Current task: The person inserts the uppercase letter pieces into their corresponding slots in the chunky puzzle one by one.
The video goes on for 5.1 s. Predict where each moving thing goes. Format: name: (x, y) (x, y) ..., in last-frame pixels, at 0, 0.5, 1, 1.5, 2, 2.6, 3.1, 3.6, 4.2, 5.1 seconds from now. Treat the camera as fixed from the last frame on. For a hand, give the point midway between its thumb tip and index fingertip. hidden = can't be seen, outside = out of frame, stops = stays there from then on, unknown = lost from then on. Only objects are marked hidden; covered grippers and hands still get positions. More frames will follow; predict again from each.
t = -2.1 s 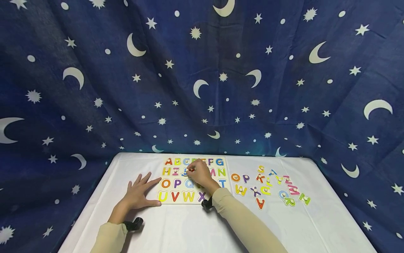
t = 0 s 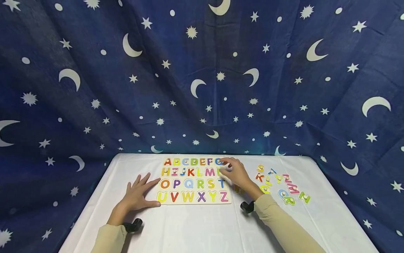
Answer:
red letter K piece: (259, 177) (259, 177) (259, 177) (259, 176) (259, 176) (259, 175) (243, 166) (215, 164) (192, 169) (190, 171)
right hand: (221, 166) (248, 168) (260, 174) (261, 177) (262, 177) (261, 176) (244, 166) (215, 164) (192, 169) (189, 172)

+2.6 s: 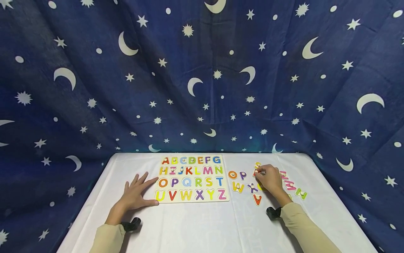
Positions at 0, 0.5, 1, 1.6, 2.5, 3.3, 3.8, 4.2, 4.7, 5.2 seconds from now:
red letter K piece: (256, 173) (240, 164) (213, 162) (190, 167) (188, 170) stops
right hand: (259, 174) (241, 164) (213, 163) (190, 168) (187, 171) (188, 170) (210, 165) (240, 167) (265, 173) (267, 180)

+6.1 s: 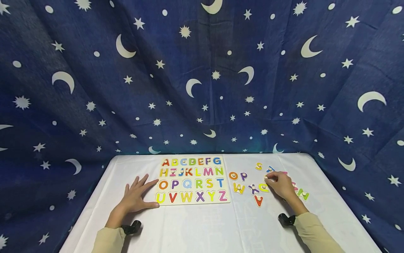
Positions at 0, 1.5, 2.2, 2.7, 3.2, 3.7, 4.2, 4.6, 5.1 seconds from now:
yellow letter L piece: (266, 179) (211, 169) (198, 171) stops
right hand: (268, 180) (212, 167) (198, 171) (197, 173) (197, 173) (203, 171) (215, 170) (229, 170) (257, 173)

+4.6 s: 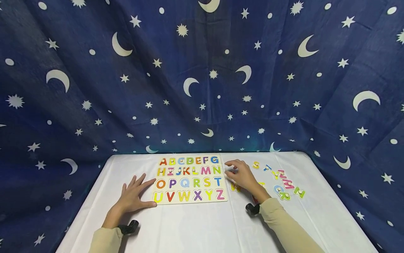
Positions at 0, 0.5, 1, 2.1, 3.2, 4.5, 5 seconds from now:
pink letter M piece: (288, 184) (288, 184) (288, 184) (287, 184) (243, 164) (205, 170) (205, 171)
right hand: (226, 169) (254, 172) (288, 181) (293, 186) (247, 164) (206, 170) (206, 170)

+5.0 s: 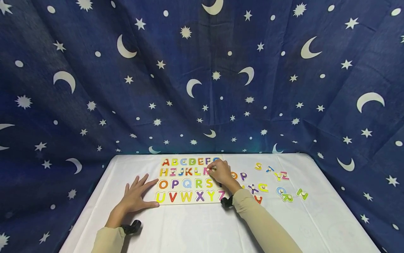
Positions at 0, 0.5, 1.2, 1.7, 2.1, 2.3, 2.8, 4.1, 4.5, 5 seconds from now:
green letter N piece: (302, 194) (302, 194) (302, 194) (302, 194) (302, 194) (302, 194) (301, 193) (292, 181) (266, 167) (235, 163)
right hand: (208, 171) (209, 171) (229, 168) (271, 173) (290, 179) (295, 183) (303, 192) (296, 182) (270, 168) (238, 164)

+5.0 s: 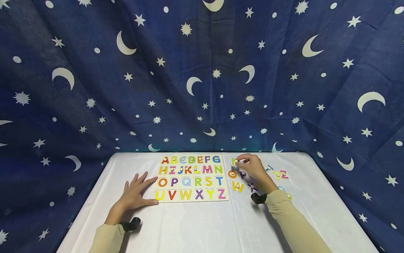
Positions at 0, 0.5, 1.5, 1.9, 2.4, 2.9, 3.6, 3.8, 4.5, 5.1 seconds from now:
green letter N piece: (235, 162) (219, 167) stops
orange letter O piece: (232, 174) hidden hidden hidden (232, 174) (232, 174) (226, 172) (219, 170) (188, 170) (166, 180)
right hand: (238, 163) (222, 167) (219, 170) (222, 170) (233, 175) (234, 175) (227, 172) (220, 171) (188, 172) (166, 180)

